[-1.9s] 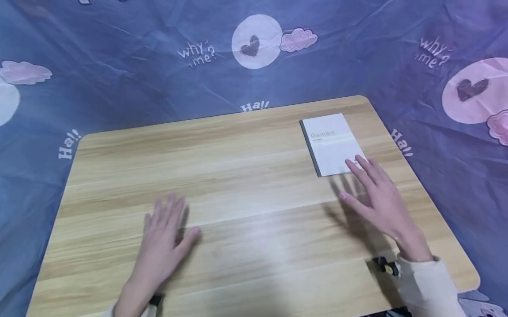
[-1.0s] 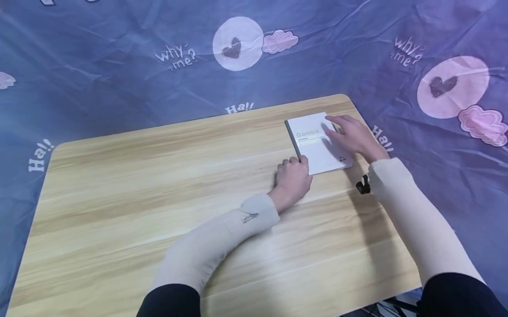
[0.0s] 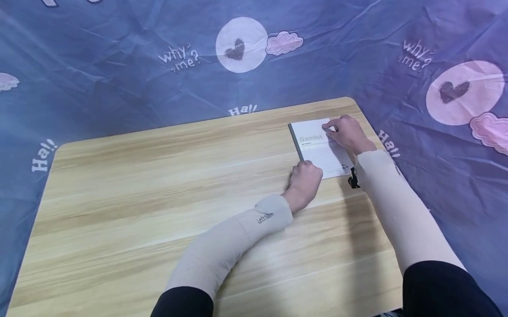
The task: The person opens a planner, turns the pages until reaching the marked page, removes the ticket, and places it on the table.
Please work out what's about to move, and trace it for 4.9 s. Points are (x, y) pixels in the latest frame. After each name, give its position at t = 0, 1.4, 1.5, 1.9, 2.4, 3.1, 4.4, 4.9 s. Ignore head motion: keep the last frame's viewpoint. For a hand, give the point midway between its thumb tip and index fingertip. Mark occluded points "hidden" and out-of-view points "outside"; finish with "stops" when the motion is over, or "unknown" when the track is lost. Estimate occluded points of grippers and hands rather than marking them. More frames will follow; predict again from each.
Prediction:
white lined notebook: (321, 149) (278, 166) (271, 167) (250, 174) (240, 177) stops
left hand: (317, 176) (263, 198) (255, 201) (232, 209) (222, 211) stops
right hand: (332, 127) (292, 145) (285, 147) (265, 152) (256, 156) (256, 153) (256, 137) (245, 127)

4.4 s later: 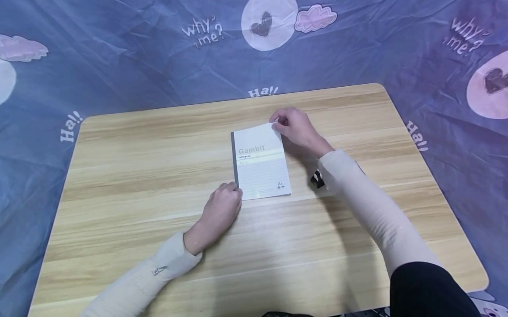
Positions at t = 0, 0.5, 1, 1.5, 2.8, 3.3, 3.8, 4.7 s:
white lined notebook: (260, 162) (260, 160) (255, 161) (255, 162) (236, 163) stops
left hand: (242, 196) (241, 196) (253, 185) (259, 185) (193, 193) (181, 197) (184, 200) (186, 202)
right hand: (277, 122) (268, 111) (253, 101) (248, 100) (277, 127) stops

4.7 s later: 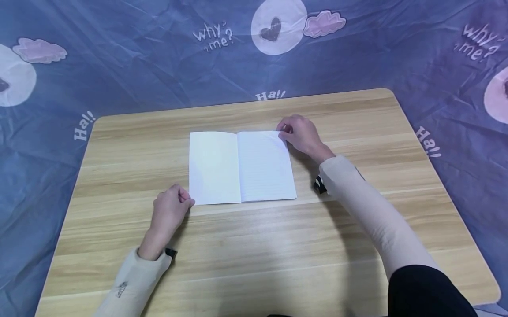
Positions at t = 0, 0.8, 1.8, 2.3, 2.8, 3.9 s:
left hand: (193, 202) (193, 202) (189, 196) (271, 190) (262, 181) (193, 193)
right hand: (284, 131) (280, 122) (260, 108) (255, 106) (255, 105) (285, 131)

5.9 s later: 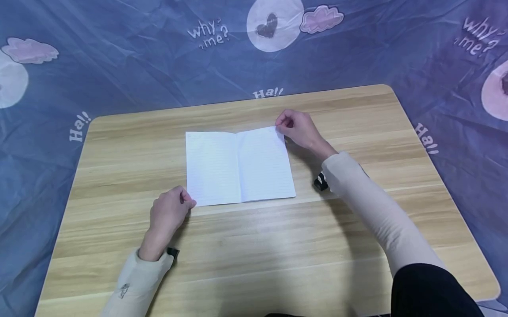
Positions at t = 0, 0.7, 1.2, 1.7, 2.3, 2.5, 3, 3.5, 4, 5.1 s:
left hand: (192, 204) (192, 205) (192, 204) (215, 190) (255, 182) (246, 184) (201, 196) (189, 202) (191, 206) (192, 208)
right hand: (283, 125) (268, 117) (252, 107) (247, 104) (246, 104) (247, 103) (267, 115) (282, 127) stops

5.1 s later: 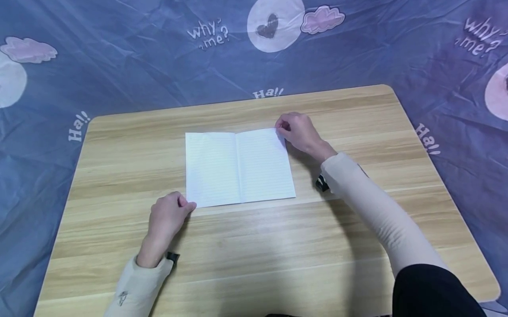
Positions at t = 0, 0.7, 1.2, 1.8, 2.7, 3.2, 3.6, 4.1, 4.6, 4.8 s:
left hand: (192, 209) (191, 207) (192, 205) (232, 189) unknown
right hand: (283, 127) (266, 120) (248, 110) (247, 109) (249, 108) (254, 103) (270, 119) (281, 128) stops

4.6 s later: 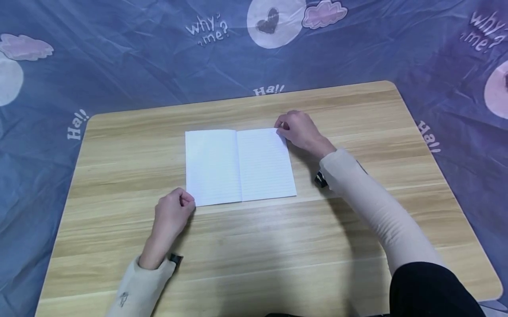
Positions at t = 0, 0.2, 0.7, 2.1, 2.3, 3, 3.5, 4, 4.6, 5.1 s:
left hand: (193, 203) (192, 204) (194, 205) (194, 204) (194, 204) (259, 189) (263, 187) (247, 187) (209, 197) (201, 198)
right hand: (282, 128) (281, 128) (283, 126) (251, 110) (247, 108) (244, 105) (244, 105) (248, 101) (277, 124) (285, 128)

